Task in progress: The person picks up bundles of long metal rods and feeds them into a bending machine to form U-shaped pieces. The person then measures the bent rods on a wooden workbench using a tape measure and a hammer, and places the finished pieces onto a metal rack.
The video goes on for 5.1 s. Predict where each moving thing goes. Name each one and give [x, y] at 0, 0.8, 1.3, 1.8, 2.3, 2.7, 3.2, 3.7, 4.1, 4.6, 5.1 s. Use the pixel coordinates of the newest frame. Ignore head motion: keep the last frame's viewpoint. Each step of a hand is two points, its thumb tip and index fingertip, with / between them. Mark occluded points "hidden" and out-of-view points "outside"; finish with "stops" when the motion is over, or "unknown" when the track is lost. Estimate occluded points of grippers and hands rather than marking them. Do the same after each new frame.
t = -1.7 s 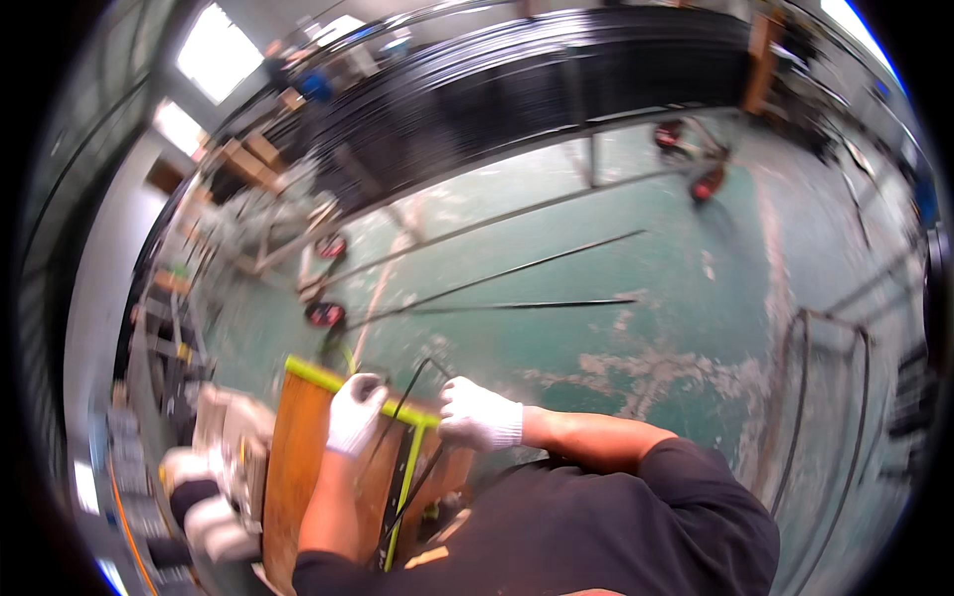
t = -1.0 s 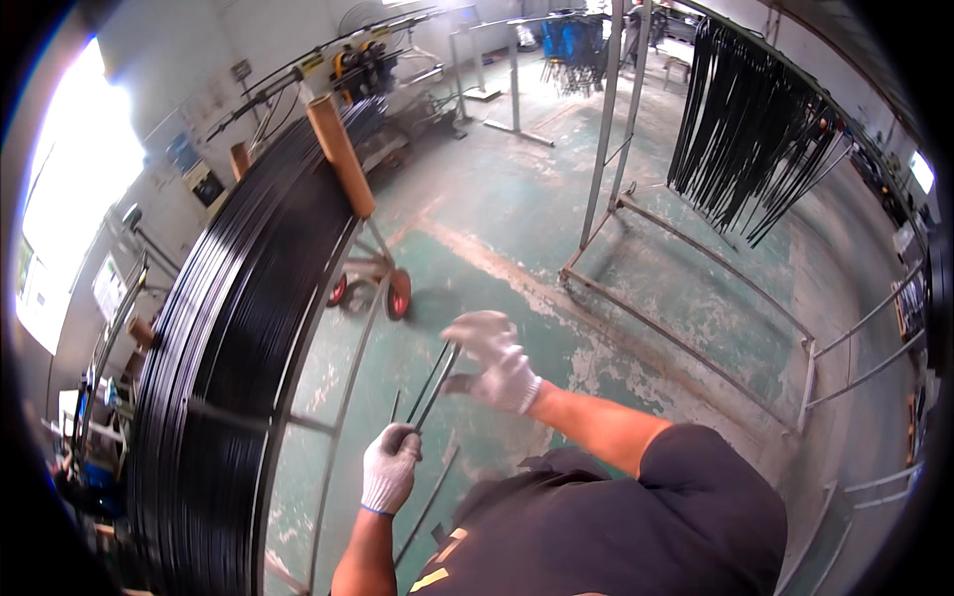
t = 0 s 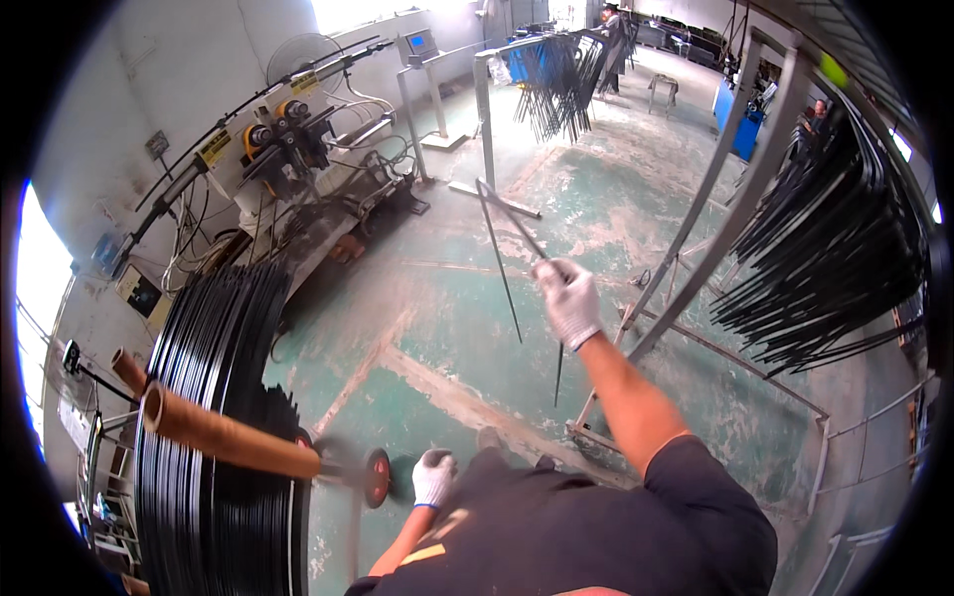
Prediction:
single U-shaped black metal rod: [514, 223] [481, 75] [490, 48] [514, 50] [495, 89] hidden hidden hidden hidden hidden hidden
bundle of long black metal rods: hidden hidden hidden hidden hidden hidden hidden hidden hidden [153, 361] [185, 318]
left hand: [450, 458]/[451, 452] [423, 266]/[424, 266] [413, 195]/[413, 195] [419, 184]/[419, 187] [414, 181]/[413, 186] [332, 228]/[328, 227] [229, 311]/[224, 317] [227, 320]/[225, 325] [220, 323]/[219, 327] [222, 319]/[219, 323] [201, 325]/[209, 325]
right hand: [542, 269]/[537, 274] [509, 92]/[511, 95] [512, 57]/[514, 60] [538, 52]/[546, 57] [472, 124]/[475, 125] [345, 161]/[339, 160] [231, 237]/[212, 236] [204, 334]/[200, 336] [195, 332]/[191, 335] [187, 327]/[195, 323] [252, 196]/[247, 196]

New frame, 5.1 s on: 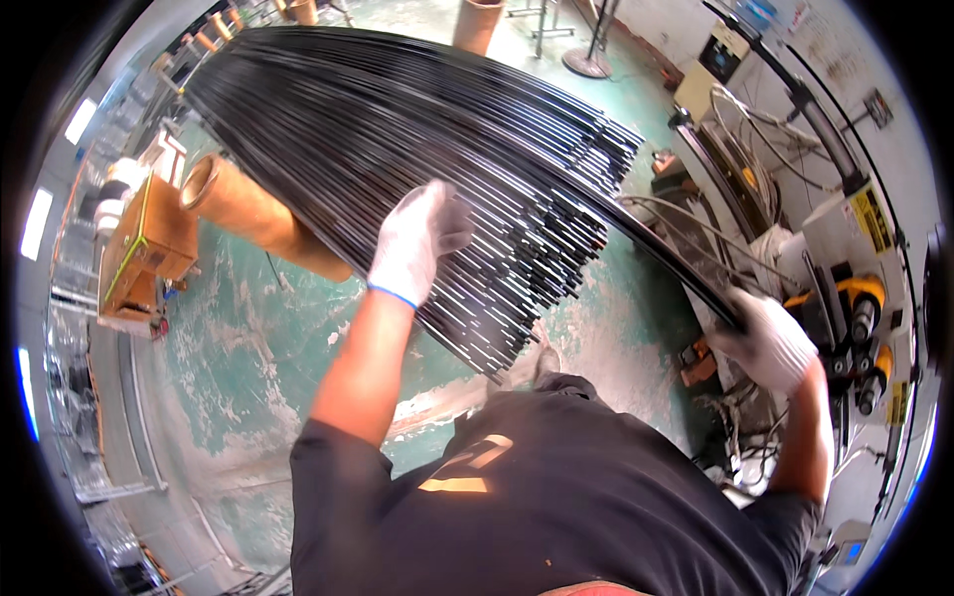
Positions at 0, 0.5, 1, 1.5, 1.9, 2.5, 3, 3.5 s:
bundle of long black metal rods: [480, 140] [652, 306] [786, 338] [810, 341] [817, 343] [828, 362] [826, 374] [859, 353]
left hand: [437, 182]/[454, 195] [580, 168]/[607, 191] [821, 264]/[821, 272] [778, 168]/[781, 175] [788, 198]/[792, 207] [771, 166]/[777, 175] [784, 189]/[790, 199] [793, 199]/[796, 208]
right hand: [718, 341]/[732, 324] [798, 471]/[804, 464] [811, 439]/[812, 419] [839, 436]/[833, 431] [843, 389]/[841, 385] [833, 387]/[830, 383] [831, 401]/[824, 398] [782, 419]/[787, 418]

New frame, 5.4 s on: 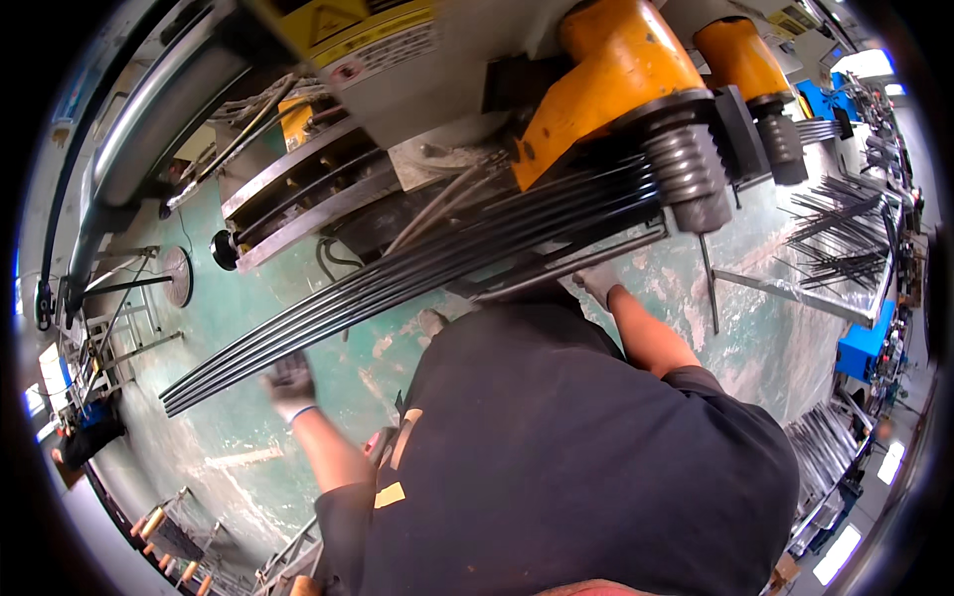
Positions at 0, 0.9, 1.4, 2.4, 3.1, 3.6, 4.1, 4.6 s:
bundle of long black metal rods: [721, 161] [721, 161] [718, 176] [745, 222] [704, 181] [695, 173] stops
left hand: [251, 379]/[267, 355] [368, 277]/[390, 270] [282, 316]/[288, 281] unknown
right hand: [575, 264]/[575, 267] [617, 287]/[617, 295] [722, 178]/[703, 167] [718, 124]/[712, 112] [701, 121]/[701, 109] [692, 122]/[694, 109] [688, 127]/[696, 125] [672, 121]/[677, 108]

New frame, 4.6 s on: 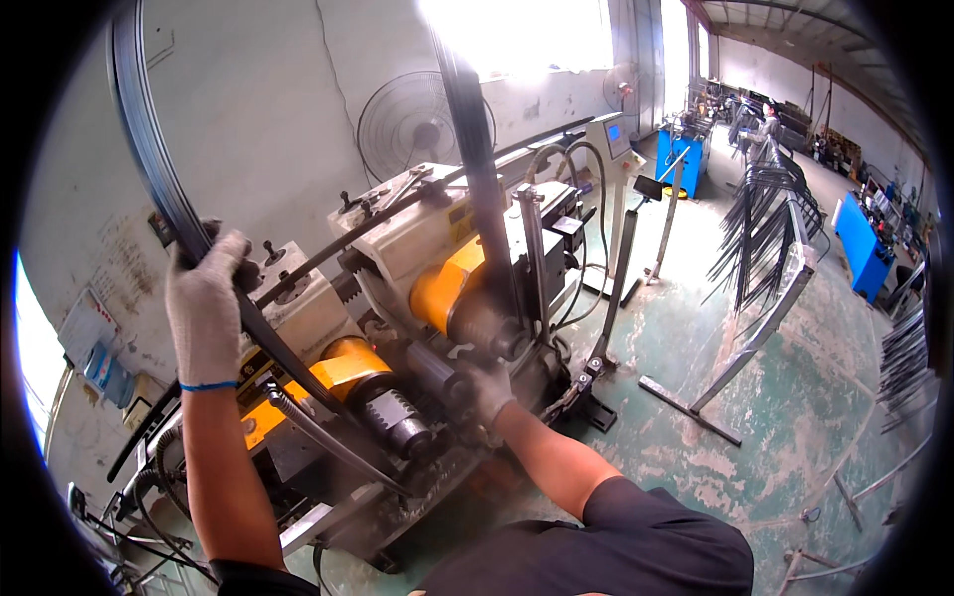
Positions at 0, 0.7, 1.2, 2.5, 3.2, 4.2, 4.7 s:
bundle of long black metal rods: [450, 408] [459, 409] [459, 411] [814, 263] [809, 244] hidden hidden
left hand: [239, 232]/[229, 227] [233, 270]/[234, 273] [224, 280]/[225, 290] [695, 440]/[696, 436] [699, 479]/[688, 480] outside outside
right hand: [466, 371]/[463, 359] [468, 374]/[467, 374] [465, 372]/[465, 365] [819, 270]/[824, 270] [765, 370]/[767, 372] unknown

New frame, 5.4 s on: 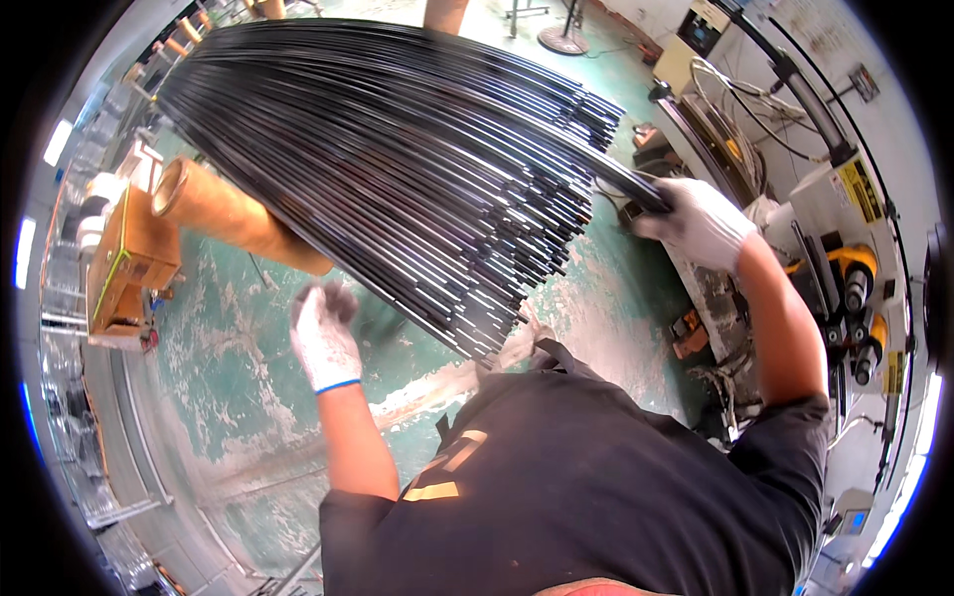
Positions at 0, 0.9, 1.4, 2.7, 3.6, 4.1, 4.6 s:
bundle of long black metal rods: [444, 92] [700, 316] [784, 304] [823, 325] [858, 310] [837, 287] [841, 168]
left hand: [317, 292]/[318, 282] [664, 138]/[672, 143] [803, 206]/[805, 210] [745, 130]/[754, 141] [762, 148]/[766, 157] [779, 167]/[779, 183] [635, 30]/[641, 42]
right hand: [643, 226]/[661, 213] [814, 459]/[817, 462] [824, 373]/[824, 368] [833, 352]/[828, 345] [771, 400]/[782, 391] [783, 363]/[778, 367] [706, 381]/[697, 379]

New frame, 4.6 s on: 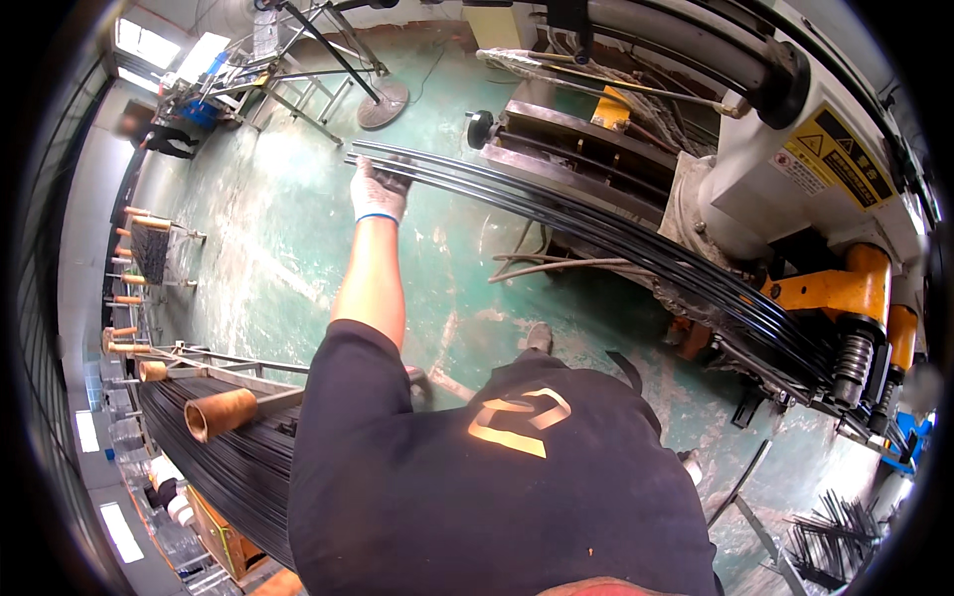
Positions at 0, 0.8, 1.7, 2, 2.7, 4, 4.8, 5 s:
bundle of long black metal rods: [790, 343] [788, 326] [856, 377] [856, 377] [856, 377] [852, 405] [846, 397] [846, 398]
left hand: [356, 161]/[381, 155] [342, 146]/[362, 144] [601, 316]/[597, 307] [513, 230]/[528, 220] [467, 211]/[475, 198] unknown
right hand: [699, 444]/[687, 448] [683, 417]/[680, 420] [727, 409]/[727, 410] [714, 432]/[707, 439] [721, 442]/[716, 445] [862, 361]/[863, 353] [841, 363]/[858, 349] [836, 367]/[854, 349]

